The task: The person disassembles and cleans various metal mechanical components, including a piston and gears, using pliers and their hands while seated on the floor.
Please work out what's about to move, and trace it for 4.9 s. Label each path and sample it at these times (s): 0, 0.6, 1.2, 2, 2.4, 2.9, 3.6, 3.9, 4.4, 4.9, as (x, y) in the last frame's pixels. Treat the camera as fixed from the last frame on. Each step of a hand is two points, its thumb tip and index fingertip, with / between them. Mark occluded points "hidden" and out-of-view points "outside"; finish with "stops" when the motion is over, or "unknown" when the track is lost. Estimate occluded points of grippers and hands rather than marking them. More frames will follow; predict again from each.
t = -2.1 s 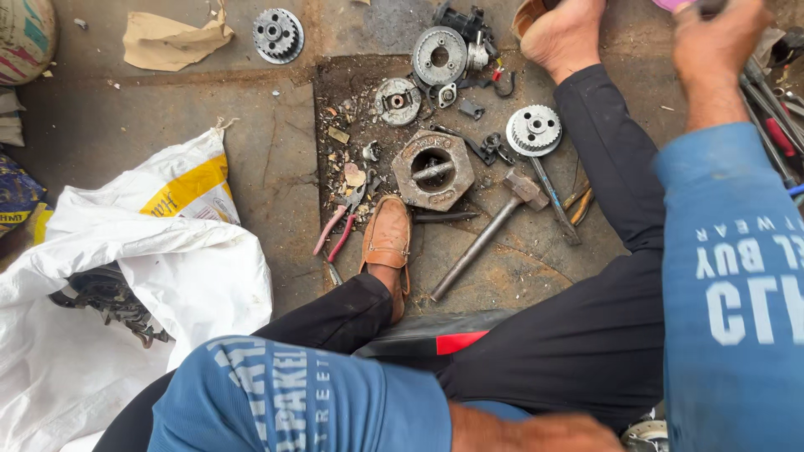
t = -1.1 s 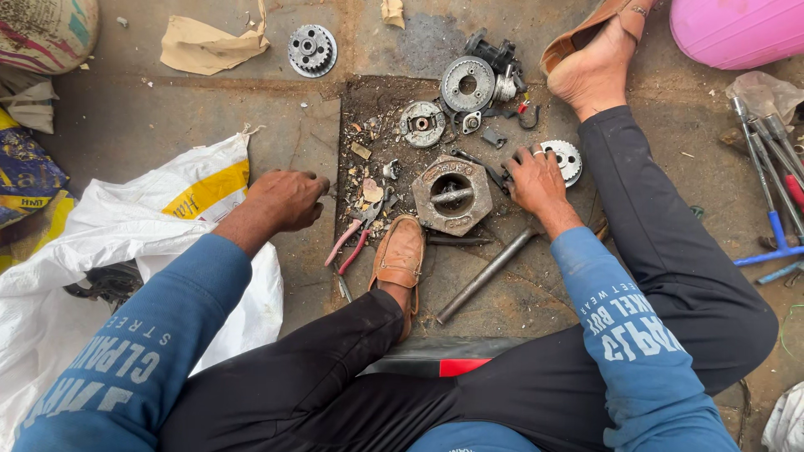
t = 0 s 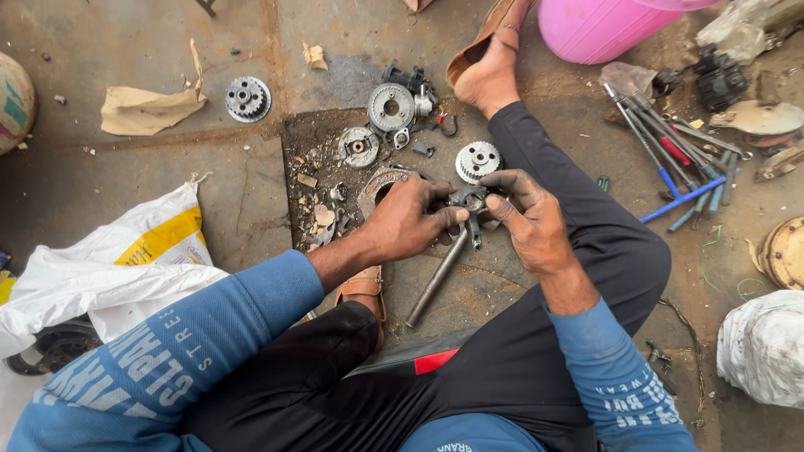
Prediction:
dark metal rocker bracket: (470, 205) (707, 326) (665, 384) (651, 389) (661, 377) outside hidden hidden hidden hidden
left hand: (465, 216)/(459, 206) (487, 292)/(483, 260) (453, 273)/(444, 243) (426, 256)/(417, 230) (420, 247)/(416, 226) (403, 236)/(399, 218) (386, 233)/(387, 213) (403, 245)/(401, 223) (396, 230)/(390, 204) (378, 231)/(371, 209)
right hand: (489, 198)/(483, 182) (755, 338)/(731, 323) (667, 398)/(671, 387) (669, 392)/(672, 395) (679, 390)/(682, 392) outside (724, 442)/(722, 427) (716, 391)/(719, 394) (474, 189)/(475, 173) (475, 173)/(478, 158)

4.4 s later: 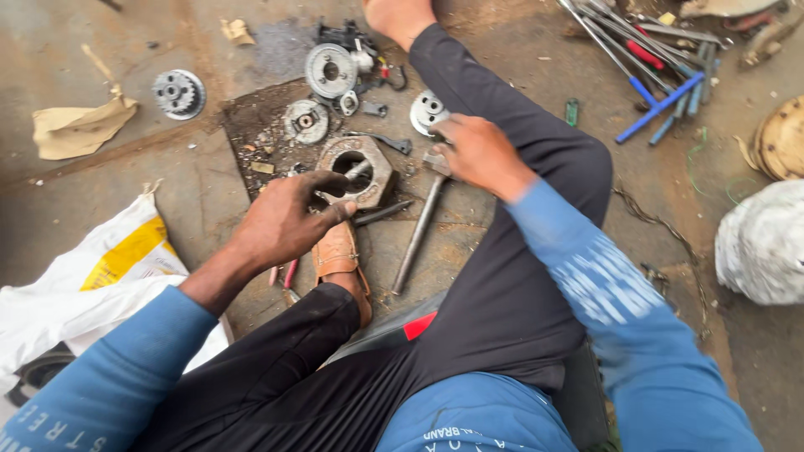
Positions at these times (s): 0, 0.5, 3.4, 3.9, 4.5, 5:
left hand: (352, 210)/(344, 182) (338, 213)/(329, 191) (312, 212)/(310, 192) (303, 216)/(301, 195) (332, 269)/(334, 228) (678, 340)/(639, 315)
right hand: (436, 147)/(434, 130) (444, 129)/(444, 112) unknown

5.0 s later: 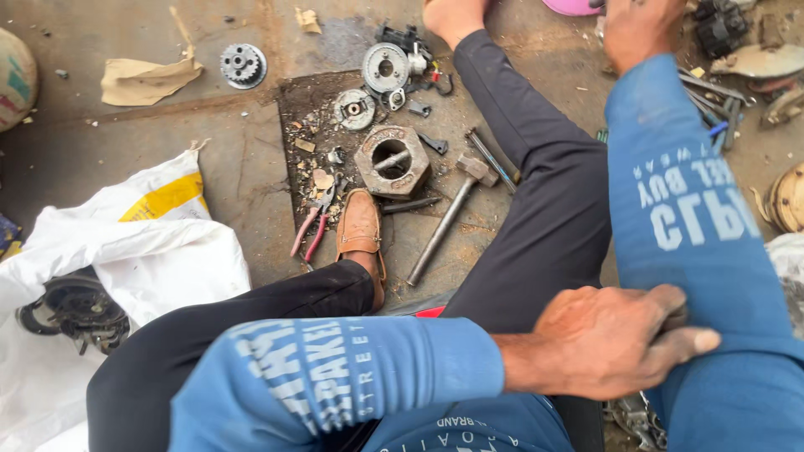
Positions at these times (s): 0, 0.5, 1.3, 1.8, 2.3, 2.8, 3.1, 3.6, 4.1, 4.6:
long curved dark metal lever: (432, 142) (432, 142) (405, 105) (448, 49) (752, 149) (668, 333) (659, 327) (661, 322) (673, 323) (687, 334)
left hand: (707, 346)/(665, 325) (623, 419)/(605, 383) (351, 191)/(336, 157) (351, 160)/(338, 135) (344, 206)/(347, 170) (336, 198)/(337, 174) (333, 194)/(332, 173) (326, 190)/(331, 170) (323, 188)/(324, 166) (313, 187)/(313, 163)

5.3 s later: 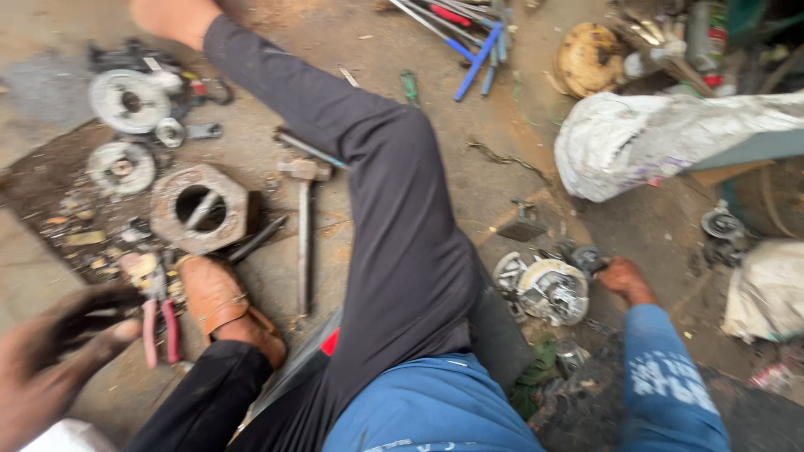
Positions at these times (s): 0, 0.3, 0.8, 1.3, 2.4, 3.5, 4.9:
small flat grey metal bracket: (203, 131) (203, 131) (203, 131) (207, 158) (387, 126) (539, 186) (535, 250)
left hand: (136, 328)/(129, 293) (128, 324)/(129, 293) (136, 323)/(128, 293) (143, 309)/(133, 283) (448, 429)/(458, 393) (179, 304)/(177, 258) (130, 319)/(122, 277)
right hand: (588, 273)/(592, 264) (490, 240)/(481, 219) (246, 140)/(242, 134) (216, 158)/(218, 148) (397, 140)/(381, 93) (546, 191)/(535, 187) (538, 243)/(555, 254)

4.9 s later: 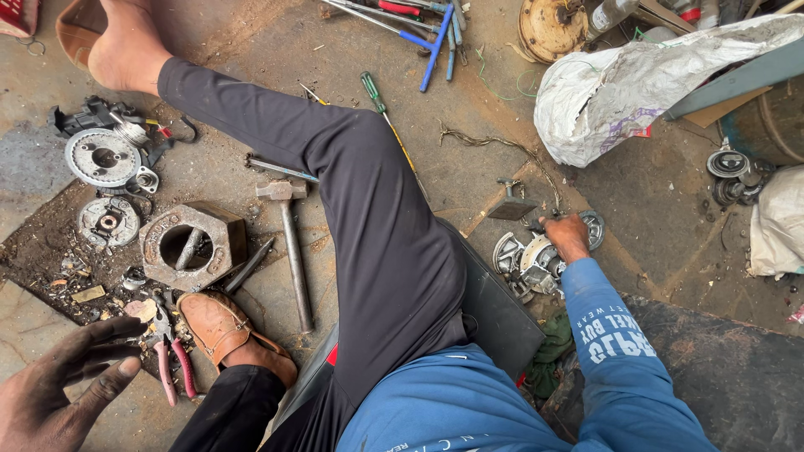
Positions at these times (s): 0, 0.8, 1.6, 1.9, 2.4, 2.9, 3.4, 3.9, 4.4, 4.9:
silver piston: (133, 132) (133, 132) hidden hidden (76, 247) (39, 299) (17, 300) (61, 301) (79, 301) outside
left hand: (135, 362)/(125, 324) (135, 350)/(120, 323) (118, 359)/(99, 326) (123, 358)/(110, 330) (109, 311)/(31, 287) (82, 317)/outside (52, 317)/outside (90, 334)/outside (101, 332)/(9, 300) (58, 325)/outside
right hand: (539, 219)/(560, 227) (324, 180)/(325, 150) (164, 174)/(128, 156) (172, 166)/(158, 159) (120, 265)/(56, 216) (83, 299)/(74, 263) (72, 296)/(86, 297) (100, 285)/(84, 284) (114, 281)/(79, 276) (183, 168)/(172, 148)

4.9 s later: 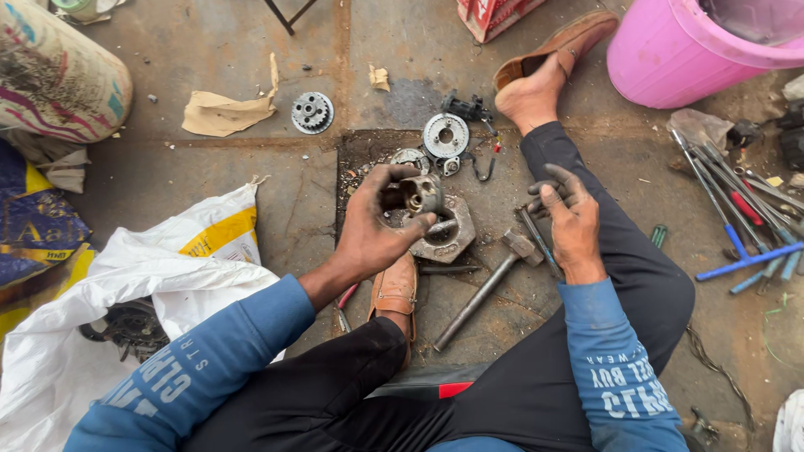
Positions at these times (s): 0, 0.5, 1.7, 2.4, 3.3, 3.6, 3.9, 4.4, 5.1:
silver piston: (421, 195) (422, 194) (409, 206) (411, 203) (409, 207) (408, 207) (399, 208) (385, 208) (371, 208)
pink plastic tool bucket: (703, 48) (703, 48) (755, 30) (781, 20) (743, 17) (738, 22) (750, 9) (746, 20) (713, 25)
left hand: (430, 220)/(418, 175) (422, 219)/(419, 176) (407, 222)/(410, 190) (411, 225)/(413, 190) (409, 223)/(411, 193) (408, 223)/(409, 193) (396, 225)/(397, 191) (384, 217)/(381, 189) (363, 215)/(382, 192)
right hand: (541, 189)/(545, 169) (505, 203)/(513, 185) (714, 107)/(780, 48) (685, 152)/(688, 120) (681, 145)/(682, 119) (679, 138)/(683, 113) (682, 126)/(706, 93) (696, 103)/(765, 42) (659, 143)/(672, 160)

